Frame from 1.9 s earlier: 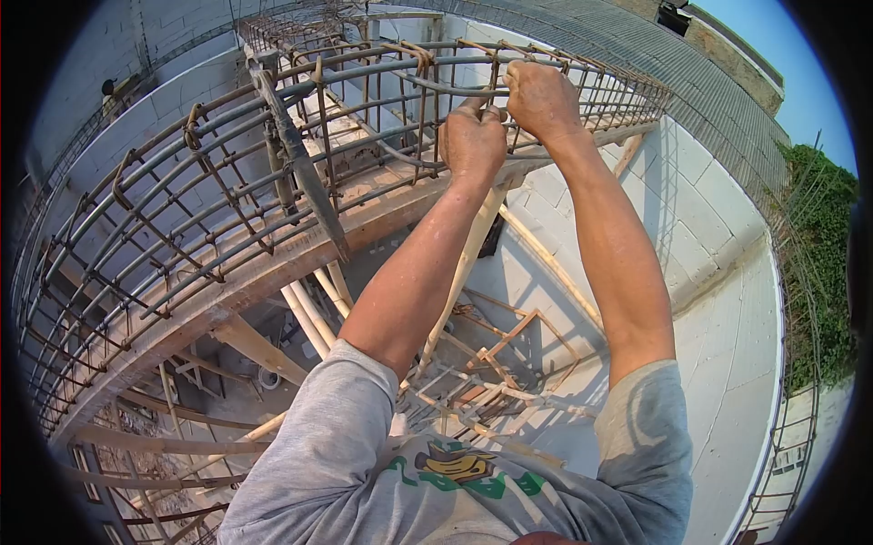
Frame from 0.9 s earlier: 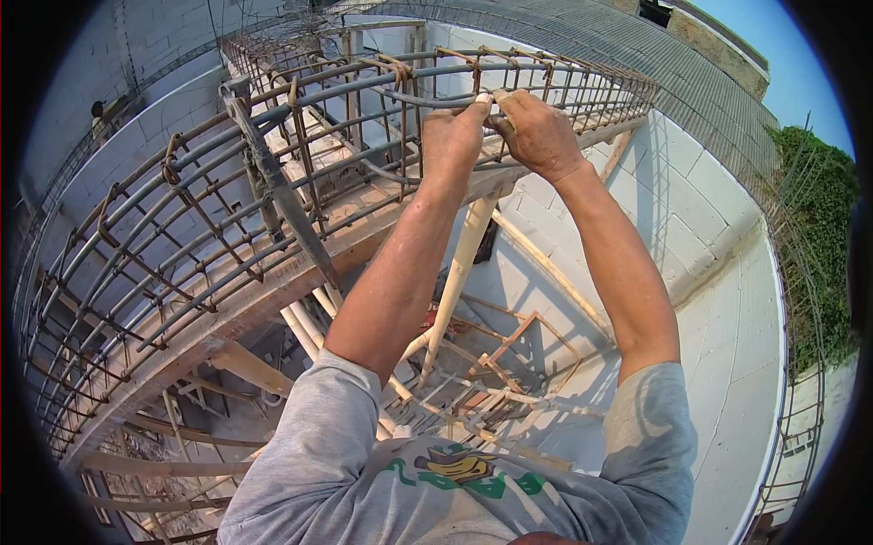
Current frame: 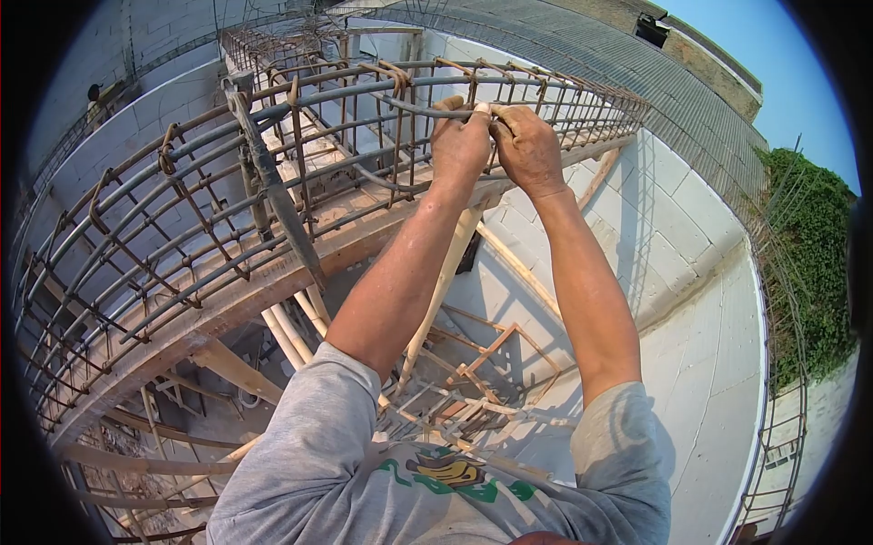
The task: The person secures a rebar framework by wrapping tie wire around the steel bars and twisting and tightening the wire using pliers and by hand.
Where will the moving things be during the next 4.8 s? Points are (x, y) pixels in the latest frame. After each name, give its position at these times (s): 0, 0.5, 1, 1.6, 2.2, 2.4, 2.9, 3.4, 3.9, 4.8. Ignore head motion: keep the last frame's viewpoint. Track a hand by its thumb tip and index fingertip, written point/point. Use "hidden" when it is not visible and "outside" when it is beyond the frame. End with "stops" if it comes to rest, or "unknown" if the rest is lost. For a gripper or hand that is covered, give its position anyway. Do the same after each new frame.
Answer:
long-handled metal pliers: (269, 174) (269, 174) (269, 174) (269, 174) (269, 174) (269, 174) (269, 174) (269, 174) (245, 152) (560, 191)
left hand: (483, 107)/(460, 103) (485, 108)/(461, 100) (490, 111)/(461, 100) (488, 117)/(464, 100) (488, 116)/(468, 100) (488, 117)/(469, 101) (480, 114)/(467, 101) (487, 122)/(477, 108) (478, 113)/(470, 103) (477, 104)/(473, 100)
right hand: (491, 122)/(491, 109) (489, 118)/(497, 117) (488, 100)/(492, 111) (518, 110)/(504, 95) (497, 117)/(492, 104) (494, 118)/(493, 103) (496, 113)/(507, 122) (497, 94)/(515, 92) (222, 207)/(264, 233) (548, 222)/(551, 192)

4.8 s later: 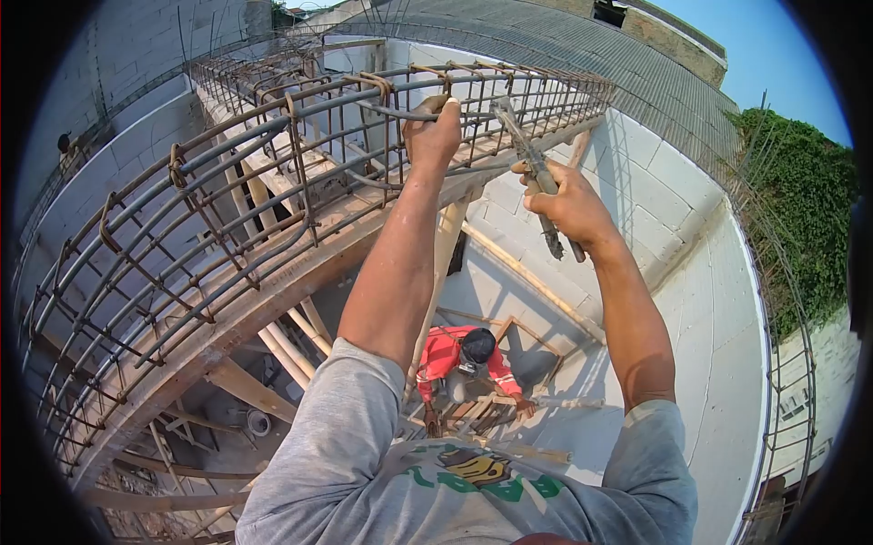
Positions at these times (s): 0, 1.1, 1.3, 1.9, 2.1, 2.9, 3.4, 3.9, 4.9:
long-handled metal pliers: (537, 170) (518, 145) (519, 139) (516, 127) (505, 138) (517, 173) (514, 165) (517, 175) (528, 162)
left hand: (453, 102)/(448, 100) (454, 102)/(448, 101) (452, 102)/(449, 101) (458, 100)/(450, 101) (457, 100)/(446, 99) (479, 137)/(460, 139) (507, 133)/(524, 146) (502, 123)/(519, 137) (473, 121)/(493, 113)
right hand: (531, 199)/(529, 173) (555, 175)/(524, 142) (556, 162)/(525, 133) (560, 145)/(550, 138) (537, 158)/(524, 139) (515, 178)/(510, 193) (539, 221)/(558, 206) (544, 204)/(524, 227) (540, 192)/(550, 211)

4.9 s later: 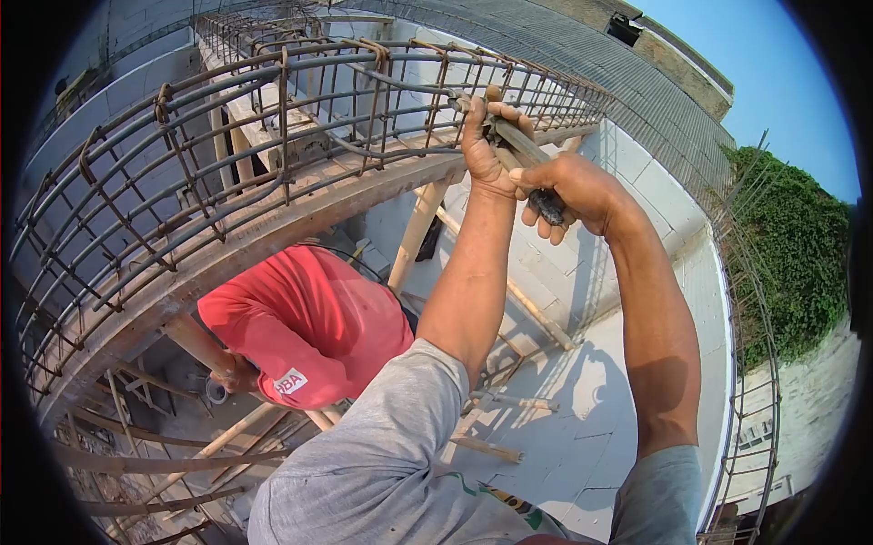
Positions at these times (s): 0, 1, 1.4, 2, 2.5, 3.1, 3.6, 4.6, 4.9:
long-handled metal pliers: (513, 147) (485, 128) (505, 132) (497, 142) (477, 145) (501, 156) (510, 151) (507, 133) (503, 129)
left hand: (464, 99)/(486, 94) (458, 99)/(485, 121) (482, 102)/(500, 99) (475, 104)/(504, 122) (464, 109)/(495, 120) (485, 109)/(496, 143) (488, 107)/(511, 128) (385, 67)/(372, 76) (385, 67)/(369, 78)
right hand: (521, 175)/(528, 198) (506, 179)/(521, 183) (521, 165)/(537, 185) (530, 202)/(541, 174) (492, 207)/(520, 183) (498, 195)/(504, 206) (525, 206)/(552, 159) (541, 195)/(546, 148) (526, 196)/(541, 141)

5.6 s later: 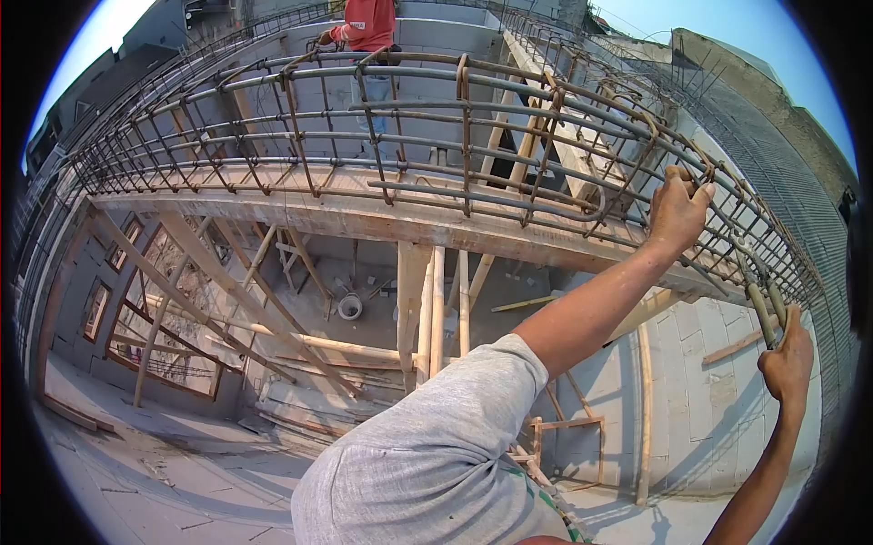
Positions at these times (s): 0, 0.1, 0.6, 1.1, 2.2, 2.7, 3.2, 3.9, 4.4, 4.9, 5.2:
long-handled metal pliers: (761, 292) (762, 293) (755, 304) (747, 305) (730, 285) (719, 294) (712, 309) (695, 322) (706, 321) (704, 316) (712, 339)
left hand: (706, 188)/(687, 180) (707, 188)/(687, 178) (364, 268)/(371, 280) (132, 127)/(119, 126) (165, 143)/(162, 152) (190, 113)/(189, 123) (213, 120)/(205, 121) (216, 126)/(198, 127) (207, 124)/(206, 123) (209, 130)/(205, 123) (208, 131)/(203, 123)
right hand: (776, 358)/(790, 321) (775, 360)/(787, 320) (718, 339)/(735, 296) (714, 321)/(733, 290) (716, 327)/(747, 287) (696, 319)/(722, 290) (698, 330)/(727, 307) (695, 311)/(694, 302) (695, 297)/(693, 291) (702, 297)/(698, 292) (720, 327)/(715, 318)

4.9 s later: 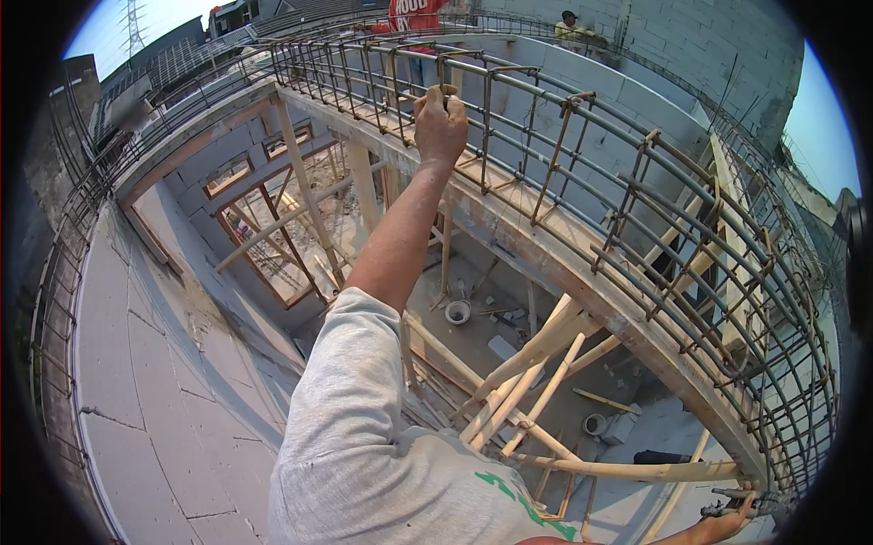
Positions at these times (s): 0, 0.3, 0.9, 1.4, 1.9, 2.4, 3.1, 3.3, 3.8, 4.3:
long-handled metal pliers: (743, 503) (735, 525) (702, 533) (766, 505) (762, 463) (756, 481) hidden (809, 227) (769, 222) (709, 291)
left hand: (454, 101)/(452, 92) (452, 100)/(449, 90) (446, 98)/(442, 89) (432, 91)/(426, 78) (430, 93)/(420, 82) (434, 94)/(424, 85) (444, 99)/(437, 84) stops
right hand: (754, 485)/(753, 480) (748, 519)/(749, 510) (707, 532)/(703, 524) (758, 511)/(758, 507) (748, 476)/(749, 473) (747, 484)/(745, 484) unknown

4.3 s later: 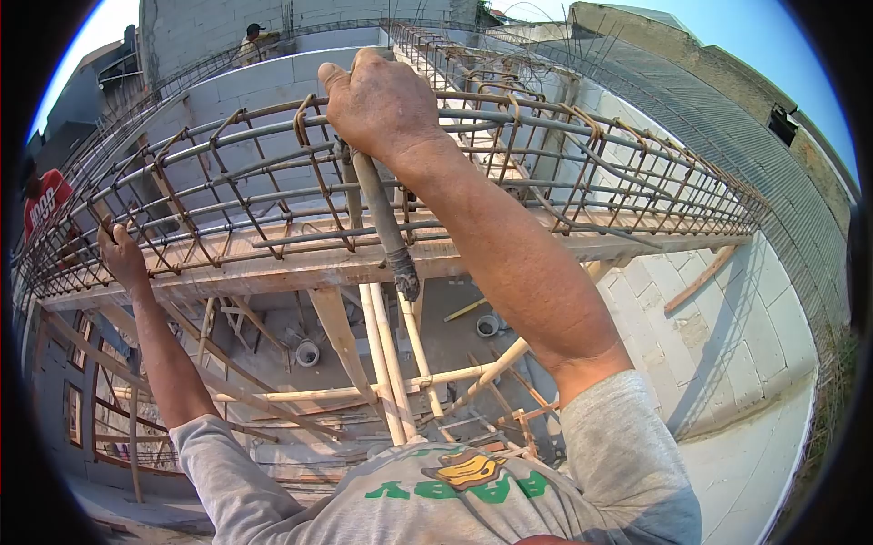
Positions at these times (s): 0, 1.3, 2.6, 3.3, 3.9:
long-handled metal pliers: (371, 184) (352, 180) stops
tangled bundle of thin tie wire: (525, 48) (559, 67) hidden hidden hidden
right hand: (330, 80)/(357, 86) (522, 82)/(522, 52) unknown

